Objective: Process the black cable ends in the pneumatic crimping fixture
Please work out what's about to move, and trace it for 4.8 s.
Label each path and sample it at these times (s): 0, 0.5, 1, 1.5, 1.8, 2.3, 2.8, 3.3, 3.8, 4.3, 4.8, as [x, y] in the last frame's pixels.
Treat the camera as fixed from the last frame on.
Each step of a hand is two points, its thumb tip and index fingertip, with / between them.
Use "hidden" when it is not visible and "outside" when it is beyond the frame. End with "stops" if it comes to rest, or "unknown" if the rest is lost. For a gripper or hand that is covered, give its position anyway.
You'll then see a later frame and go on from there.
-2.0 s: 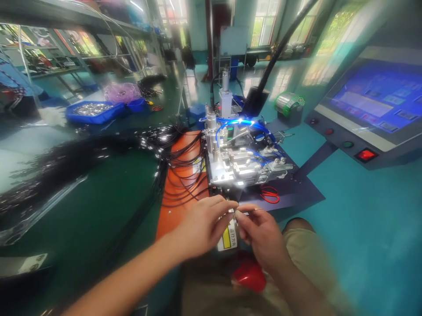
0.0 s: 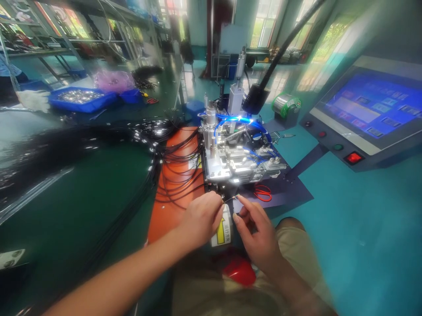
right hand: [240, 218]/[238, 199] [250, 196]/[245, 194] [241, 193]/[237, 199] [239, 196]/[234, 202] [236, 196]/[233, 201] [230, 201]/[228, 208] [232, 203]/[229, 208] [232, 203]/[229, 207] [231, 201]/[227, 205] [227, 200]/[225, 205] [231, 200]/[231, 207]

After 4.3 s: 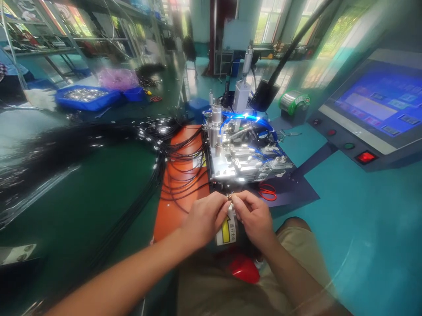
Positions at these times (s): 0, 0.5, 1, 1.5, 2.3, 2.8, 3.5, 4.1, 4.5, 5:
left hand: [228, 206]/[226, 209] [230, 208]/[228, 211] [229, 206]/[227, 210] [227, 204]/[227, 207] [225, 206]/[228, 205] [225, 205]/[227, 207] [224, 204]/[225, 204] [222, 203]/[224, 205] [221, 203]/[224, 204] [220, 198]/[224, 197]
right hand: [233, 199]/[230, 203] [237, 199]/[237, 206] [235, 197]/[231, 202] [233, 196]/[227, 196] [235, 199]/[233, 206] [241, 192]/[239, 199] [233, 193]/[235, 200] [235, 192]/[237, 202] stops

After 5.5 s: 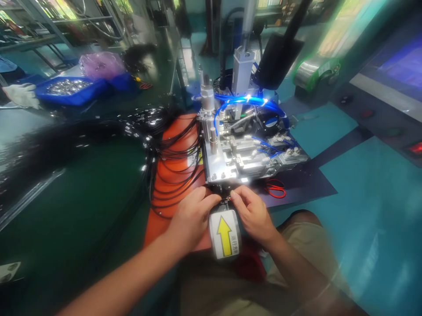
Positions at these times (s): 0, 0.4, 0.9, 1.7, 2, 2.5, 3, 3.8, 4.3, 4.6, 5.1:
right hand: [233, 193]/[234, 204] [233, 194]/[234, 204] [233, 194]/[234, 204] [233, 195]/[233, 203] [233, 195]/[233, 204] [232, 195]/[233, 204] [235, 194]/[235, 205] [236, 205]/[230, 205] [236, 202]/[233, 205] [234, 201]/[232, 205] [237, 199]/[228, 196]

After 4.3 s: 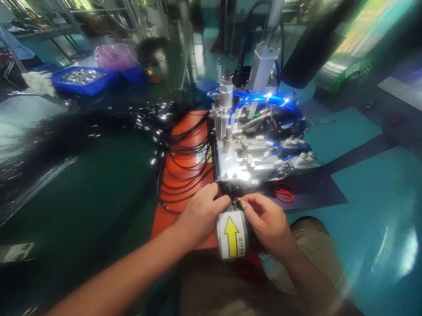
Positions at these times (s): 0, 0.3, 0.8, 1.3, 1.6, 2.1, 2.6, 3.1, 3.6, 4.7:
black cable: [233, 201] [233, 201] [233, 200] [233, 199] [236, 199] [237, 197] [238, 198] [235, 199] [229, 200] [195, 199]
left hand: [223, 204]/[229, 207] [222, 202]/[229, 206] [223, 204]/[229, 205] [224, 204]/[230, 205] [226, 205]/[236, 200] [228, 206]/[237, 200] [227, 207]/[237, 200] [216, 210]/[233, 202] [212, 206]/[219, 208] [197, 217]/[203, 218]
right hand: [244, 203]/[241, 205] [243, 202]/[239, 205] [246, 200]/[237, 197] [245, 200]/[239, 198] [245, 200]/[238, 199] [245, 199]/[240, 201] [244, 193]/[243, 203] [242, 194]/[242, 205] [241, 193]/[242, 205] [222, 258]/[216, 260]

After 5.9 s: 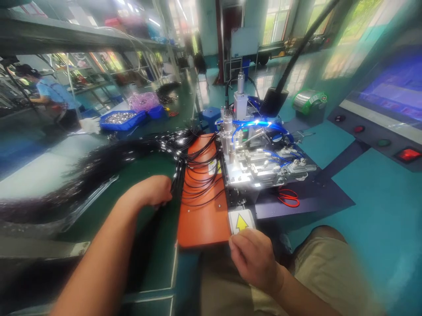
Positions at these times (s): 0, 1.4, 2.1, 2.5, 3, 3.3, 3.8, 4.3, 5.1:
black cable: [173, 190] [244, 217] [254, 209] [251, 210] [249, 208] stops
left hand: [168, 200]/[165, 203] [235, 218]/[253, 204] [249, 216]/[246, 218] [249, 216]/[245, 219] [248, 215]/[244, 219] [248, 214]/[246, 216] [248, 213]/[245, 216] [244, 211]/[244, 214] [244, 212]/[245, 215]
right hand: [236, 245]/[231, 245] [248, 227]/[246, 215] [264, 216]/[264, 212] [266, 211]/[263, 214] [257, 211]/[253, 214] [270, 210]/[266, 206] [265, 215]/[257, 203] [260, 217]/[253, 204] [257, 208]/[255, 208]

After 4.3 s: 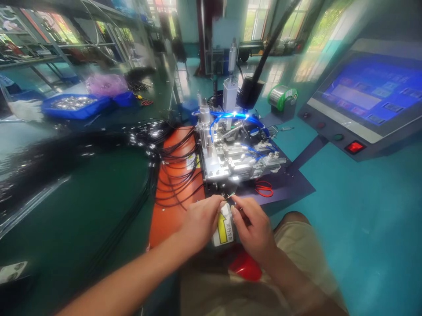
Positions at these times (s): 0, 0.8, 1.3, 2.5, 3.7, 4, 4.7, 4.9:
right hand: [237, 211]/[230, 198] [234, 202]/[233, 202] [234, 202]/[235, 205] [231, 198]/[229, 200] [231, 200]/[229, 201] [228, 203]/[228, 203] [226, 199]/[228, 202] [225, 197]/[227, 202]

